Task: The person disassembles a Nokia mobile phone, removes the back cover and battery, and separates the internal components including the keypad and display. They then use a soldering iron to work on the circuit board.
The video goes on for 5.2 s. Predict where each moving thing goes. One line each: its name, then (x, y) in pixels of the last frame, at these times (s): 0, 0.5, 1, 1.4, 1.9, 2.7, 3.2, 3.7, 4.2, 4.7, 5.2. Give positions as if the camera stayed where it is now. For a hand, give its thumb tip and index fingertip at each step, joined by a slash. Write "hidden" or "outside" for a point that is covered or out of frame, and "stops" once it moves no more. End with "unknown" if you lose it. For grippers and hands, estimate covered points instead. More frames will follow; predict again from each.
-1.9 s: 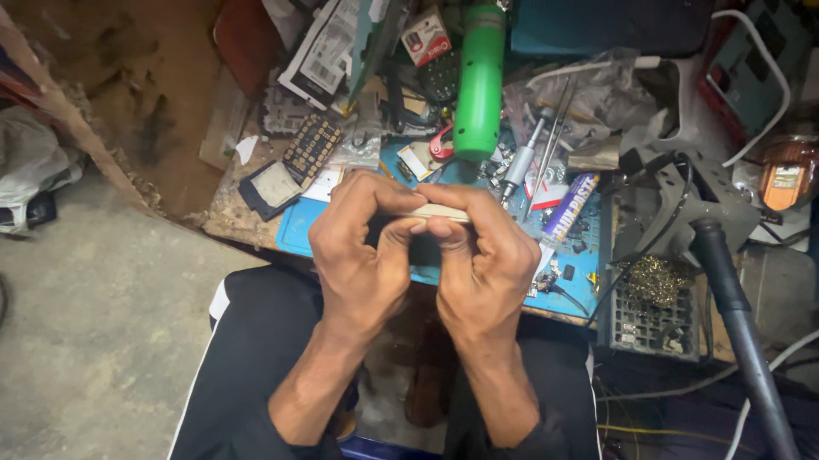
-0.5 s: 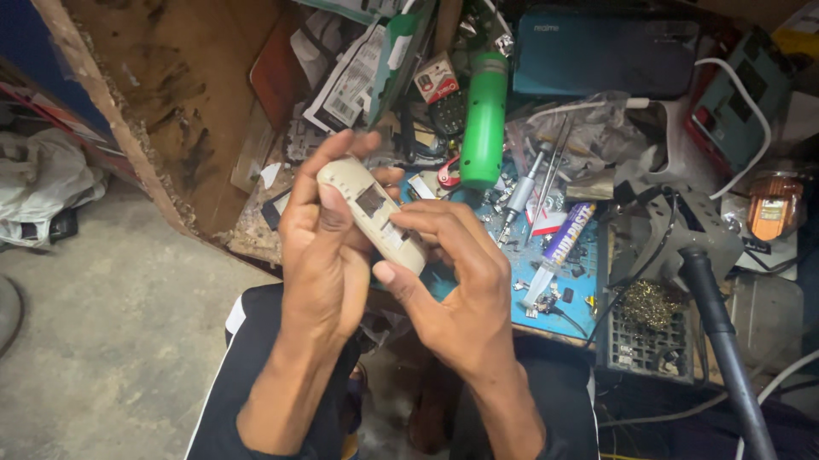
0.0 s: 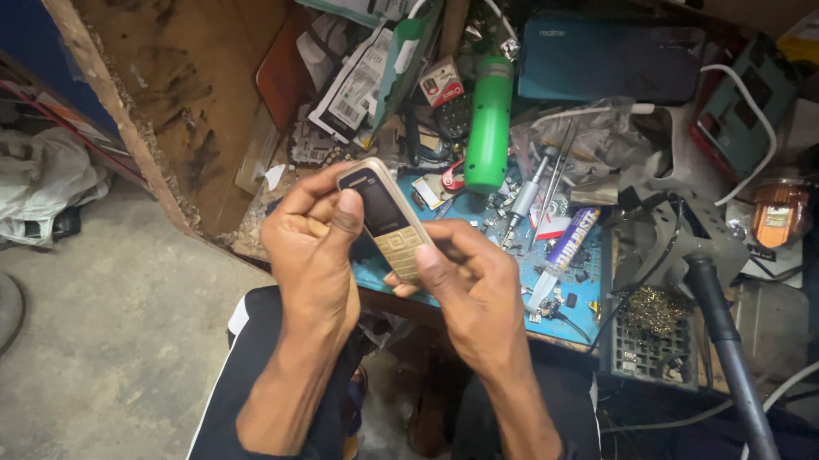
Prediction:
gold keypad mobile phone: (388, 221) (410, 219) (451, 185) (473, 180) (535, 138) (654, 102) (664, 101) (664, 106) (611, 108) stops
phone circuit board with gold keypad contacts: (332, 176) (332, 176) (332, 176) (332, 176) (332, 176) (332, 176) (332, 176) (332, 176) (332, 176) (332, 176) (319, 161)
black plastic display holder with grey pad: (292, 211) (292, 211) (292, 211) (292, 211) (292, 211) (292, 211) (292, 211) (292, 211) (292, 211) (292, 211) (343, 218)
left hand: (356, 194)/(351, 168) (379, 204)/(395, 192) (407, 215)/(405, 173) (444, 233)/(436, 197) (469, 159)/(470, 137) (591, 100)/(603, 76) (615, 112)/(632, 66) (607, 118)/(626, 75) (448, 212)/(460, 198) (315, 212)/(288, 164) (319, 195)/(282, 143)
right hand: (421, 248)/(405, 231) (448, 232)/(425, 230) (459, 231)/(453, 208) (472, 226)/(476, 190) (507, 223)/(497, 204) (509, 231)/(497, 225) (507, 232)/(499, 231) (505, 230)/(498, 232) (497, 225)/(486, 212) (472, 224)/(465, 210) (474, 224)/(466, 210)

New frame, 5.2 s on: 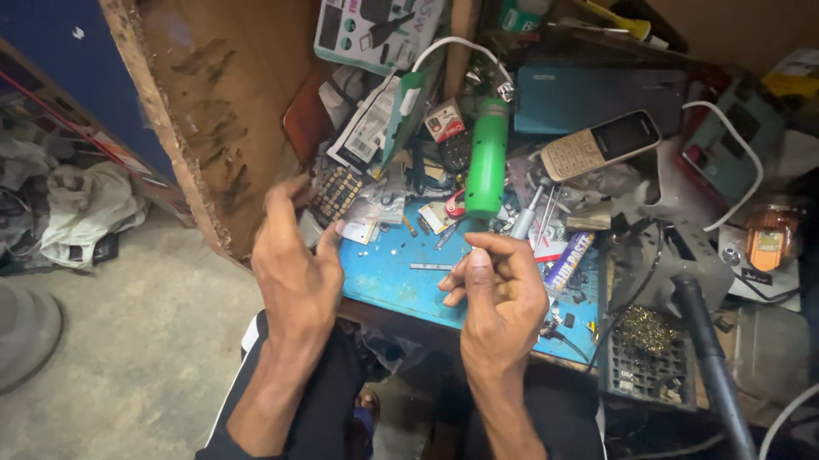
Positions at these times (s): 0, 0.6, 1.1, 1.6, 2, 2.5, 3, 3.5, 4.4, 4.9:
phone circuit board with gold keypad contacts: (335, 193) (393, 199) (390, 208) (386, 215) (385, 216) (426, 227) (486, 232) (482, 231) (425, 266) (462, 262)
black plastic display holder with grey pad: (358, 245) (420, 256) (420, 250) (426, 259) (428, 263) (434, 264) (440, 266) (428, 259) hidden hidden
left hand: (335, 225)/(304, 180) (396, 235)/(402, 192) (396, 241)/(407, 192) (389, 246)/(389, 184) (382, 243)/(390, 184) (440, 261)/(411, 189) (457, 293)/(434, 193) (451, 285)/(412, 198) (450, 285)/(391, 210) (409, 267)/(367, 216)
right hand: (476, 252)/(469, 239) (482, 247)/(472, 233) (406, 283)/(440, 226) (415, 276)/(440, 231) (433, 266)/(452, 230) (460, 256)/(433, 231) (509, 253)/(483, 251) (500, 255)/(468, 233) (439, 269)/(424, 238) (482, 255)/(494, 231)

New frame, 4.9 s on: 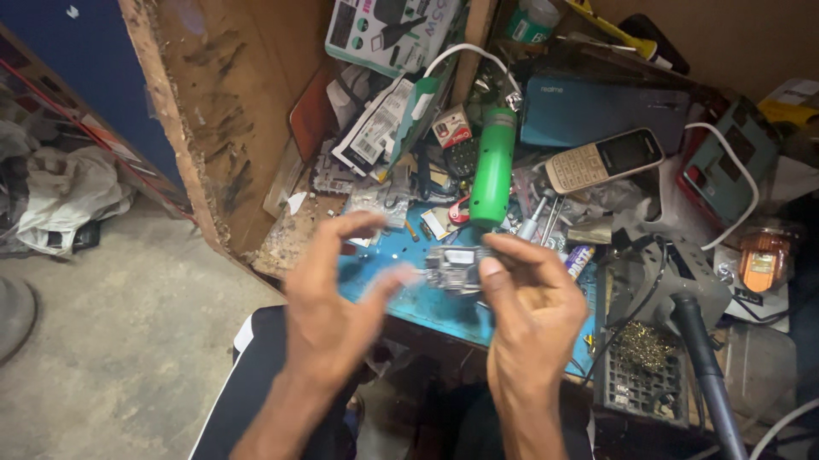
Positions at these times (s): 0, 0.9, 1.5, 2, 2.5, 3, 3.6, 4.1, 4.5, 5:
phone circuit board with gold keypad contacts: (458, 267) (474, 261) (467, 266) (438, 273) (445, 263) (450, 255) (472, 247) (468, 249) (469, 248) (466, 267)
black plastic display holder with grey pad: hidden hidden hidden (440, 298) (436, 289) (440, 284) (415, 265) (401, 253) stops
small white-framed LCD screen: (363, 238) (340, 208) (330, 229) (352, 230) (377, 230) (417, 239) (400, 225) (384, 216) stops
left hand: (412, 272)/(372, 218) (332, 215)/(329, 202) (299, 214)/(307, 207) (321, 220)/(338, 210) (349, 234)/(357, 216) (429, 270)/(428, 244) (395, 248)/(398, 237) (373, 238)/(383, 223) stops
right hand: (485, 263)/(497, 239) (500, 262)/(519, 238) (492, 264)/(508, 239) (465, 276)/(468, 247) (475, 267)/(487, 244) (473, 264)/(481, 237) (449, 273)/(463, 219) (448, 273)/(465, 219) (459, 268)/(472, 216) (467, 265)/(478, 236)

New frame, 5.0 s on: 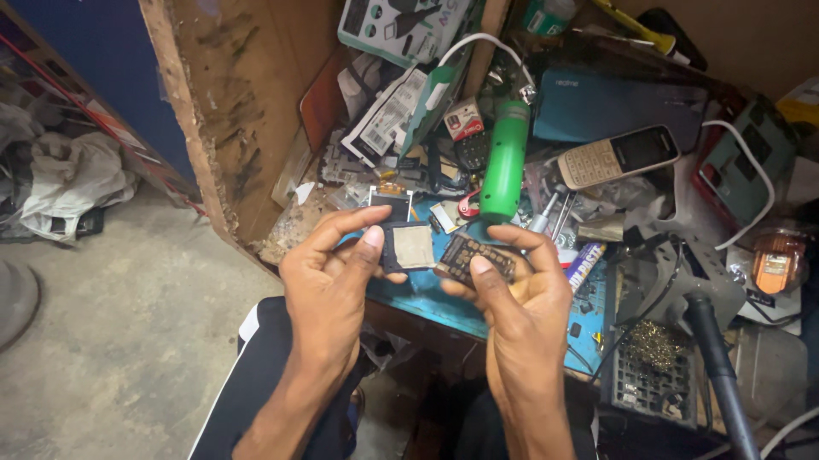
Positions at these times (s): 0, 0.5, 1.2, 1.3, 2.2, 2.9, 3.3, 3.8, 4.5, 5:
phone circuit board with gold keypad contacts: (477, 262) (474, 289) hidden hidden (480, 277) stops
black plastic display holder with grey pad: (408, 248) (415, 272) hidden hidden (429, 276) stops
small white-framed LCD screen: (390, 207) (396, 234) (438, 263) (442, 268) (367, 221) (364, 232) (444, 278) (447, 282) (467, 268) (492, 255)
left hand: (379, 231)/(388, 215) (395, 255)/(396, 234) (425, 270)/(407, 233) (432, 274)/(425, 236) (352, 221)/(354, 201) (344, 230)/(344, 215) (422, 274)/(418, 255) (427, 281)/(413, 267) (407, 258)/(404, 233) (364, 237)/(356, 227)
right hand: (478, 260)/(489, 231) (470, 277)/(476, 260) (456, 270)/(465, 233) (457, 268)/(463, 239) (544, 247)/(547, 242) (528, 252)/(525, 234) (454, 282)/(455, 255) (459, 283)/(460, 254) (481, 268)/(482, 242) (506, 256)/(509, 233)

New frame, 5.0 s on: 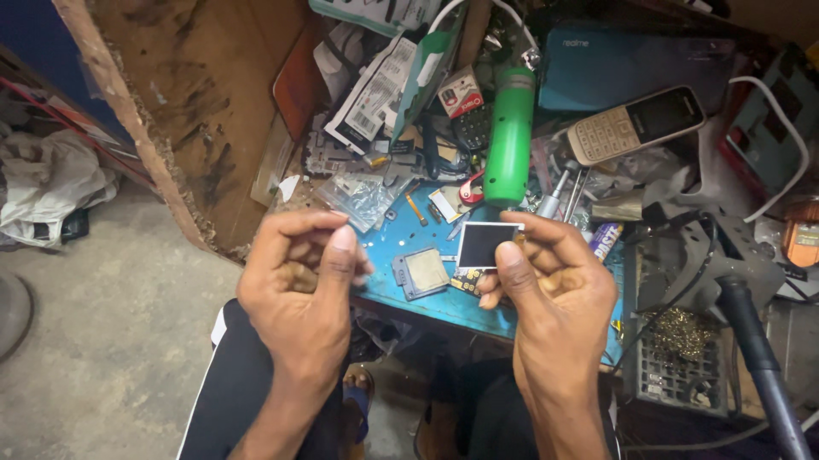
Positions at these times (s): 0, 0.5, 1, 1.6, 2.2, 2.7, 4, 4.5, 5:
phone circuit board with gold keypad contacts: (471, 280) (471, 280) (471, 280) (471, 280) (471, 280) (471, 280) (482, 283) (458, 299) (451, 311)
black plastic display holder with grey pad: (421, 272) (421, 272) (421, 272) (421, 272) (421, 272) (421, 272) (422, 267) (440, 247) (453, 257)
small white-framed LCD screen: (489, 245) (481, 246) (424, 264) (386, 237) (417, 277) (362, 235) stops
left hand: (347, 234)/(338, 223) (398, 234)/(351, 178) (429, 281)/(415, 228) (392, 255)/(372, 202) (435, 303)/(419, 255) (374, 260)/(352, 206) (436, 294)/(431, 225) (429, 267)/(430, 230) (451, 318)/(443, 275)
right hand: (504, 246)/(507, 219) (498, 248)/(502, 221) (455, 267)/(457, 261) (478, 251)/(477, 229) (447, 266)/(448, 254) (546, 237)/(536, 217) (475, 292)/(479, 243) (474, 292)/(477, 265) (477, 307)/(483, 277)

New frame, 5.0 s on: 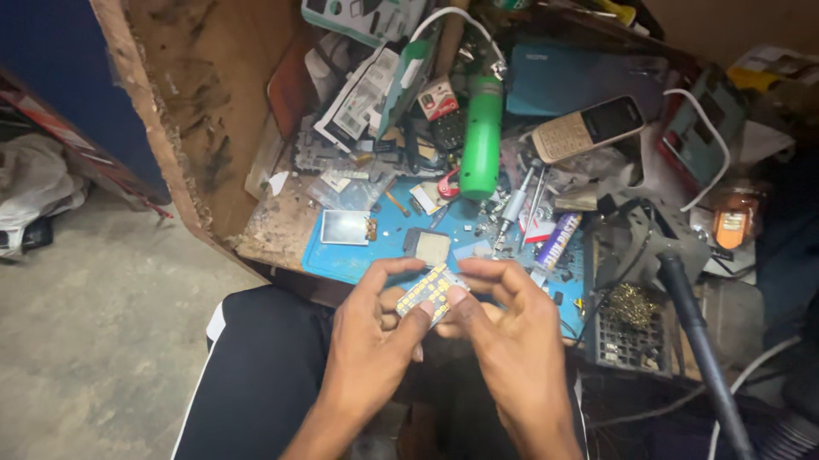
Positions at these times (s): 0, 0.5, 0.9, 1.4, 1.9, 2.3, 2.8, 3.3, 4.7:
phone circuit board with gold keypad contacts: (431, 295) (428, 294) (426, 294) (416, 286) (407, 278) (403, 282) stops
dark soldering iron: (704, 354) (704, 354) (710, 387) (645, 415) (597, 327) (576, 343) (563, 354) stops
left hand: (431, 304)/(422, 266) (423, 301)/(428, 271) (426, 303)/(418, 273) (420, 296)/(414, 257) (383, 261)/(384, 239) (412, 298)/(410, 255) (413, 308)/(417, 263) stops
right hand: (454, 292)/(459, 266) (640, 402)/(657, 359) (702, 375)/(708, 332) (649, 436)/(641, 385) (521, 302)/(557, 282) (527, 325)/(543, 319) (505, 332)/(520, 325) (507, 341)/(523, 334) (509, 341)/(522, 332)

